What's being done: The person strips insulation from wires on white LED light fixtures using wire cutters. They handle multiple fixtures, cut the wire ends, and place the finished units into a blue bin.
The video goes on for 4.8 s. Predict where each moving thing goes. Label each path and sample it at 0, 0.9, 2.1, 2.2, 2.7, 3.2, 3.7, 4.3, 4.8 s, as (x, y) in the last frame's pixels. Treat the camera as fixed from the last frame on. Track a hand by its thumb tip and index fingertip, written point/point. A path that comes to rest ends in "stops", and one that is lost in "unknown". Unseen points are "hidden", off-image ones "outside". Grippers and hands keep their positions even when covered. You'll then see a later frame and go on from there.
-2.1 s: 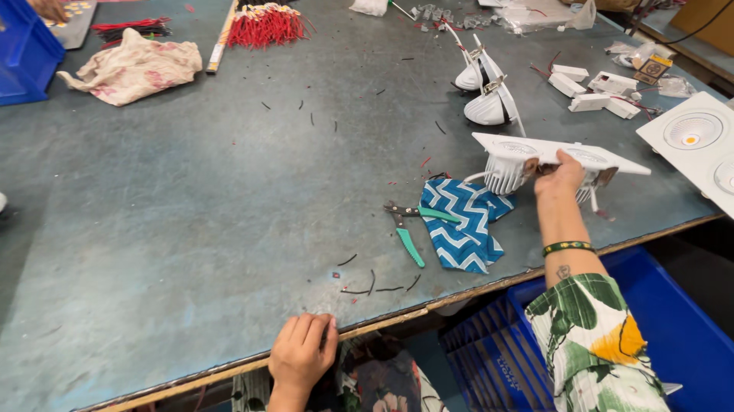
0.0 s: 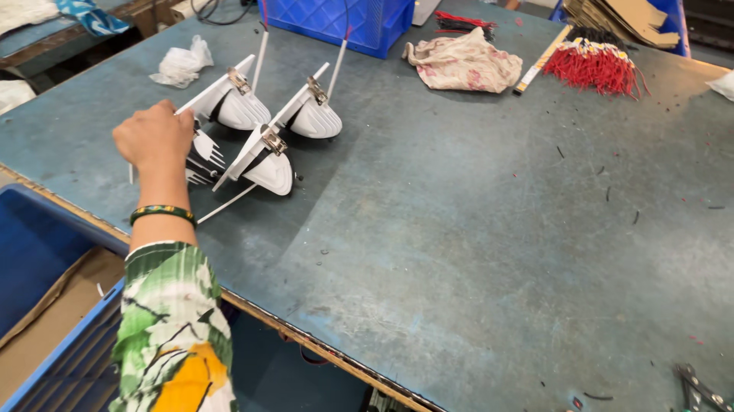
white twin LED light fixture: (206, 114) (376, 191) (412, 210) stops
white twin LED light fixture: (279, 132) (451, 218) (481, 242) (481, 242) (473, 236) (504, 265) (531, 298) stops
left hand: (199, 94)/(172, 100) (393, 217)/(366, 204) (441, 326)/(416, 291) (432, 323)/(409, 290) (419, 331)/(413, 319) (499, 396)/(496, 377) outside outside outside

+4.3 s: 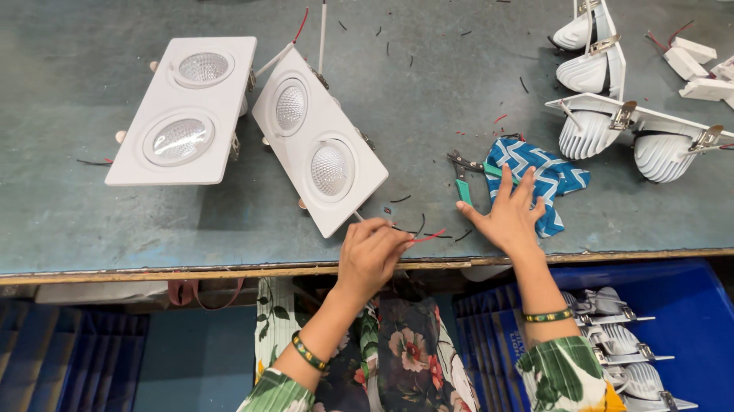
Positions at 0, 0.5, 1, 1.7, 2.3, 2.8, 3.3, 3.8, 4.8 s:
blue and white zigzag cloth: (534, 179) (531, 174) (538, 170) (535, 176) (397, 231) (505, 162) (614, 193) (538, 155) (508, 146)
left hand: (409, 244)/(405, 237) (396, 233)/(392, 229) (399, 236)/(388, 227) (398, 237)/(394, 222) (379, 239)/(381, 222) (399, 233)/(392, 217) (401, 242)/(400, 233) (403, 245)/(401, 236) (397, 238)/(395, 231)
right hand: (457, 205)/(508, 163) (453, 194)/(488, 152) (466, 200)/(488, 152) (530, 171)/(541, 167) (395, 238)/(404, 231) (547, 153)/(532, 162) (623, 183)/(666, 171) (533, 163)/(541, 142) (506, 156)/(516, 123)

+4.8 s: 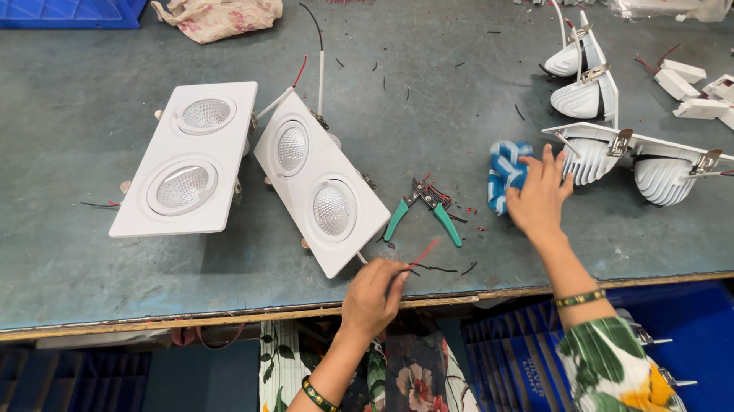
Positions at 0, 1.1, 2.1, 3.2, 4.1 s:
green-handled wire cutters: (422, 203) (434, 191) (437, 212) (417, 273) (416, 278)
blue and white zigzag cloth: (508, 176) (520, 190) stops
left hand: (402, 274)/(399, 267) (381, 263)/(382, 258) (383, 267)/(383, 262) stops
right hand: (507, 185)/(514, 153) (432, 208)/(442, 170) (429, 240)/(432, 190) (420, 294)/(425, 250) (421, 288)/(428, 263)

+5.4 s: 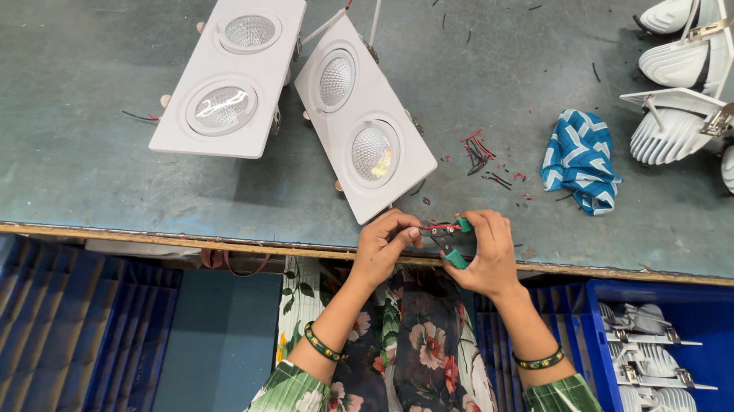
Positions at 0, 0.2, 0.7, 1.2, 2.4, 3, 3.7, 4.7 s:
white twin LED light fixture: (358, 116) (358, 116) (358, 116) (358, 116) (318, 128) (319, 130) (347, 121) (347, 121)
green-handled wire cutters: (448, 237) (447, 237) (447, 236) (506, 186) (518, 204) (508, 200) (475, 209) (476, 211)
left hand: (416, 229)/(419, 230) (415, 229)/(419, 231) (416, 228)/(420, 228) (418, 226)/(422, 225) (301, 235)/(301, 212) (337, 247)/(337, 238) (423, 236)/(425, 229) (424, 246)/(423, 239)
right hand: (446, 254)/(462, 216) (448, 253)/(464, 220) (442, 252)/(460, 216) (475, 200)/(518, 177) (485, 220)/(525, 193) (480, 219)/(520, 190) (445, 225)/(476, 186) (443, 234)/(476, 189)

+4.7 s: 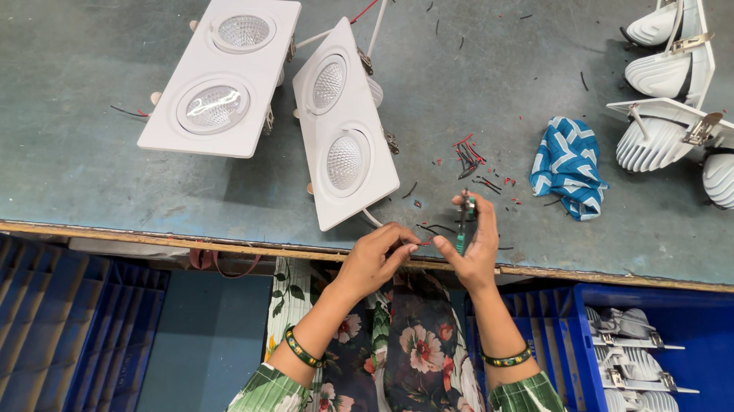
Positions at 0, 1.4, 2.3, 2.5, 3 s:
green-handled wire cutters: (466, 215) (451, 223) (442, 229) stops
left hand: (415, 248)/(414, 241) (412, 213)/(416, 209) stops
right hand: (434, 238)/(466, 193) (433, 246)/(465, 203) (429, 242)/(455, 214) (430, 242)/(455, 215) (435, 238)/(456, 221)

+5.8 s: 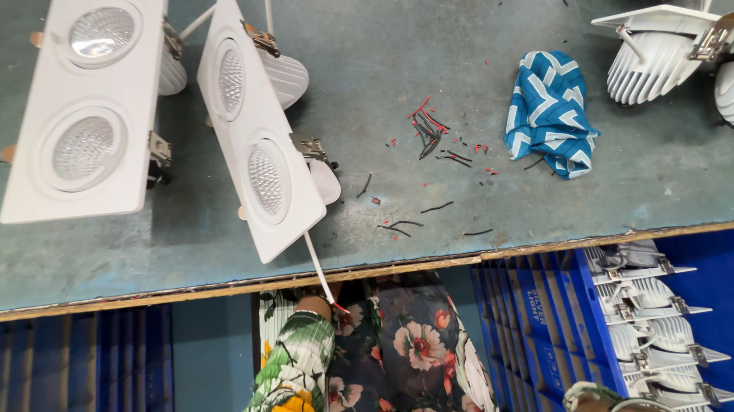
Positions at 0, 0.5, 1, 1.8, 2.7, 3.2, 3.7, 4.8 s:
white twin LED light fixture: (255, 132) (255, 132) (255, 132) (255, 132) (255, 126) (264, 119) (264, 118) (256, 124)
green-handled wire cutters: hidden hidden hidden (505, 211) (456, 204) (430, 209) (406, 218) (416, 242)
left hand: (370, 231)/(364, 221) (372, 244)/(370, 229) (372, 260)/(374, 241) (344, 306)/(344, 286) (387, 222)/(383, 212) (374, 200)/(371, 193) (372, 208)/(376, 198) (381, 238)/(378, 228)

